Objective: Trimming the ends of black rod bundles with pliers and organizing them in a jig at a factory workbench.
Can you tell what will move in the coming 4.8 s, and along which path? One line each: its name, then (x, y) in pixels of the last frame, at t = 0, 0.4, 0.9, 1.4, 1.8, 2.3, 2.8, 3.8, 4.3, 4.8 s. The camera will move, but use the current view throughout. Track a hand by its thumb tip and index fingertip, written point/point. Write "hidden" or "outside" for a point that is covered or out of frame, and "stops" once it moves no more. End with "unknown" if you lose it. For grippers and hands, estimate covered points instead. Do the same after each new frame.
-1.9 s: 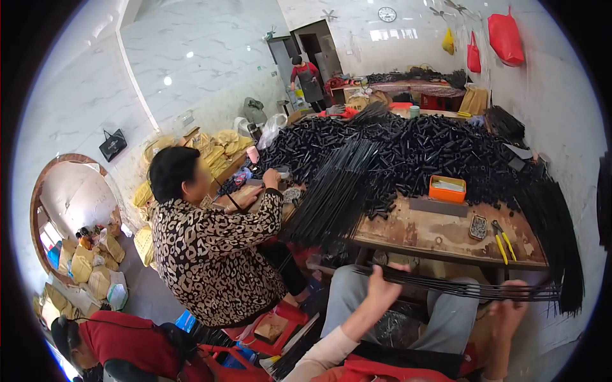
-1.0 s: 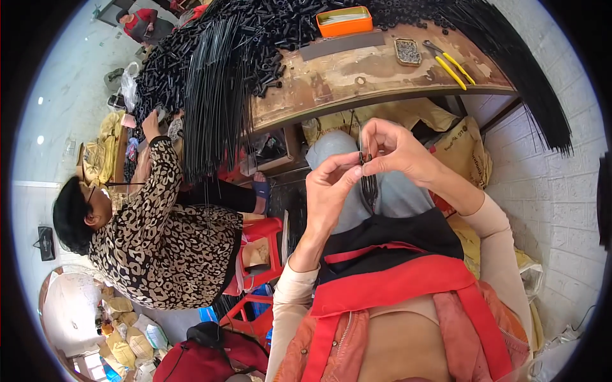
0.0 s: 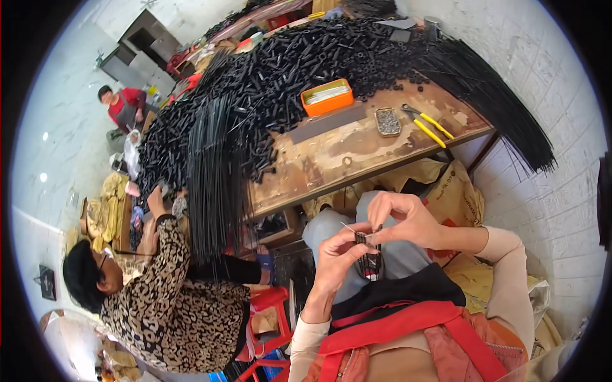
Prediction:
black rod bundle: (369, 260) (357, 227) (357, 235) (369, 263) (374, 268) (372, 273) (388, 263) (351, 252) (317, 265) (330, 259)
black plastic ring cap: hidden (365, 98) (350, 165) (369, 220) (378, 228) (382, 235) (403, 222) (321, 217) (281, 230) (294, 224)
left hand: (367, 249)/(368, 240) (358, 209)/(355, 205) (363, 219)/(359, 209) (378, 244)/(377, 224) (381, 249)/(382, 229) (383, 248)/(385, 237) (393, 241)/(394, 232) (343, 231)/(311, 209) (298, 241)/(276, 224) (297, 234)/(297, 214)
right hand: (376, 238)/(381, 227) (368, 101)/(367, 98) (359, 165)/(354, 153) (379, 223)/(372, 213) (384, 225)/(383, 221) (392, 234)/(391, 230) (408, 238)/(412, 223) (350, 245)/(346, 231) (313, 263)/(320, 259) (328, 251)/(328, 249)

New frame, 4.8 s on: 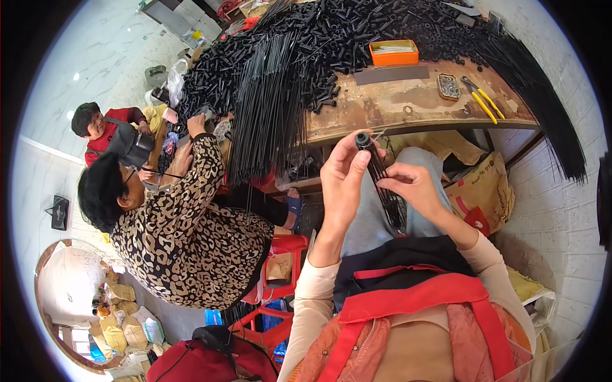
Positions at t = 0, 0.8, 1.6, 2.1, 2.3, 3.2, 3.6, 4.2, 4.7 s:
black rod bundle: (385, 189) (411, 189) (427, 166) (420, 189) (421, 198) (410, 209) (411, 204) (409, 201) (406, 207)
black plastic ring cap: (362, 140) (397, 134) (414, 132) (401, 149) (406, 164) (396, 192) (400, 180) stops
yellow-handled pliers: (481, 98) (481, 98) (479, 94) (458, 162) (444, 167) (451, 204) (453, 187) (439, 199) (444, 194)
left hand: (365, 150)/(366, 133) (408, 143)/(401, 127) (424, 135)/(425, 135) (421, 153)/(420, 144) (421, 167)/(421, 148) (413, 203)/(418, 176) (418, 192)/(419, 168) (412, 190)/(421, 176) (413, 192)/(406, 184)
right hand: (381, 184)/(381, 183) (398, 184)/(400, 182) (480, 102)/(490, 97) (457, 171)/(446, 154) (455, 177)/(438, 149) (459, 231)/(451, 216) (458, 208)/(457, 186) (440, 215)/(443, 230) (444, 206)/(449, 217)

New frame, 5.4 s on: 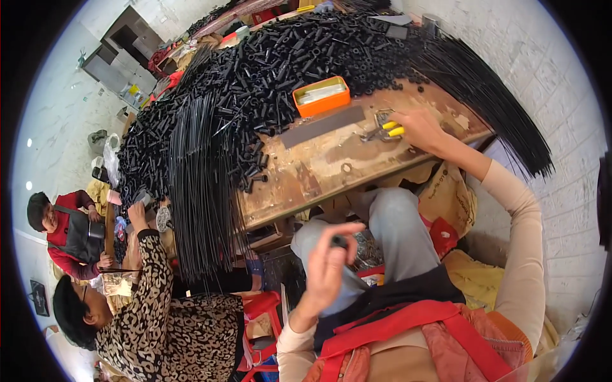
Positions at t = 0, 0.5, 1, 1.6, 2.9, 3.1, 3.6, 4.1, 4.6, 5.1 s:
black rod bundle: (346, 253) (351, 250) (350, 289) (351, 290) (357, 300) (353, 296) (355, 299) (352, 302) (358, 302) (220, 300)
black plastic ring cap: (338, 243) (347, 239) (342, 280) (331, 262) (346, 273) (341, 269) (340, 271) (343, 277) (356, 273) hidden
yellow-handled pliers: (386, 130) (385, 129) (380, 95) (384, 186) (382, 229) (382, 226) (388, 267) (397, 271) (408, 268) (452, 113)
left hand: (340, 246)/(354, 226) (349, 244)/(360, 229) (348, 285)/(356, 266) (334, 268)/(346, 238) (342, 282)/(355, 242) (334, 276)/(351, 236) (333, 280)/(356, 270) (341, 290)/(354, 274) (353, 284)/(370, 273) (69, 306)/(69, 274)
right hand: (403, 130)/(396, 124) (393, 128)/(389, 124) (386, 102)/(389, 99) (366, 246)/(361, 243) (362, 273)/(359, 268) (359, 267)/(354, 262) (394, 290)/(382, 273) (394, 293)/(400, 291) (409, 297)/(412, 288) (453, 134)/(453, 125)

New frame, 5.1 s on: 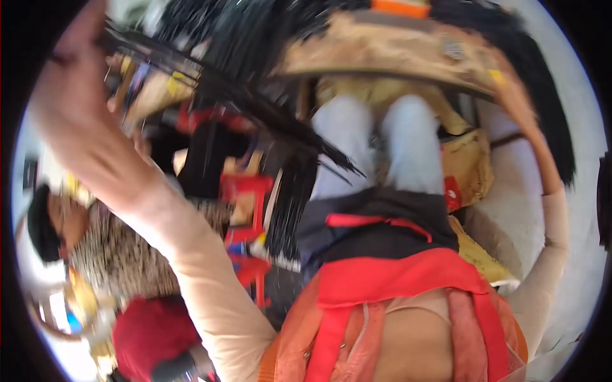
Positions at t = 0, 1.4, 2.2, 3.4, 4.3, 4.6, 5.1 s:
black rod bundle: hidden hidden (547, 79) outside outside outside outside
left hand: (72, 51)/(97, 19) (361, 131)/(362, 121) (389, 136)/(391, 127) (370, 149)/(372, 141) (477, 28)/(479, 49) (427, 39)/(439, 60) (376, 22)/(392, 28)
right hand: (492, 88)/(493, 85) (538, 84)/(541, 83) (546, 72)/(548, 73) unknown

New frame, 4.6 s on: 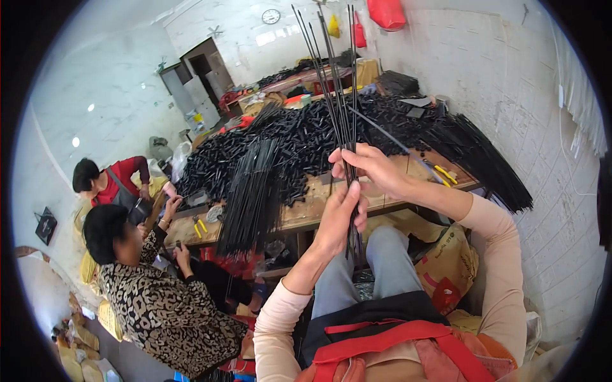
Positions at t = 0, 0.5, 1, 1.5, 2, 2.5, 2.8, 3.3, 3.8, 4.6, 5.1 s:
black rod bundle: (346, 158) (329, 165) (294, 188) (315, 185) (341, 197) (350, 199) (350, 211) (344, 189) (348, 196) (342, 200) (347, 193)
few loose black rods: hidden hidden (371, 158) (340, 177) hidden hidden hidden hidden hidden hidden hidden
left hand: (356, 184)/(369, 191) (333, 182)/(343, 182) (299, 175)/(308, 176) (318, 199)/(330, 202) (335, 193)/(358, 196) (354, 208)/(367, 205) (358, 212)/(365, 209) (344, 202)/(363, 205) (345, 204)/(365, 207) (317, 178)/(321, 177) (345, 191)/(348, 184)
right hand: (346, 148)/(335, 160) (338, 165)/(337, 176) (356, 146)/(355, 158) (340, 140)/(349, 157) (330, 134)/(318, 145) (342, 163)/(329, 175) (363, 187)/(359, 201) (446, 139)/(446, 123) (348, 152)/(328, 164) (343, 217)/(337, 216) (349, 222)/(344, 216)

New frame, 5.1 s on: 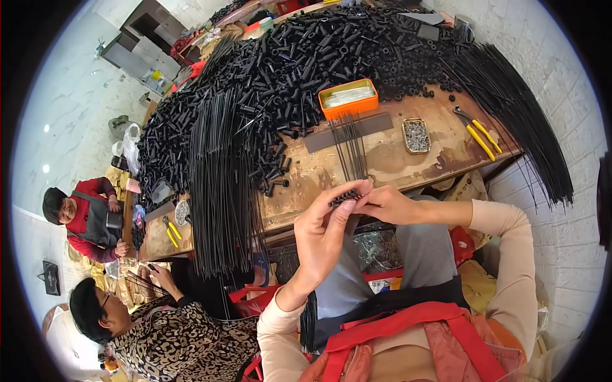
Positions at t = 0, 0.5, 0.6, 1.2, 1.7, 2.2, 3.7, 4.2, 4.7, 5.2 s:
black rod bundle: (354, 181) (356, 183) (352, 186) (355, 183) (356, 184) (359, 187) (344, 166) (350, 177) (351, 182) (352, 185)
thin metal wire: hidden hidden hidden hidden hidden hidden (350, 91) (368, 157) (366, 161) (368, 176)
left hand: (354, 201)/(359, 185) (361, 189)/(366, 169) (357, 187)/(361, 164) (356, 185)/(362, 159) (355, 182)/(360, 159) (352, 188)/(352, 166) (368, 197)/(358, 158) (359, 173)/(358, 152) (355, 170)/(356, 153) (357, 178)/(358, 158)
right hand: (358, 214)/(350, 205) (369, 201)/(364, 191) (391, 192)/(387, 179) (359, 216)/(351, 212) (359, 210)/(365, 195) (363, 204)/(358, 195) (357, 90)/(355, 90) (404, 160)/(366, 152) (401, 167)/(368, 155) (396, 178)/(377, 165)

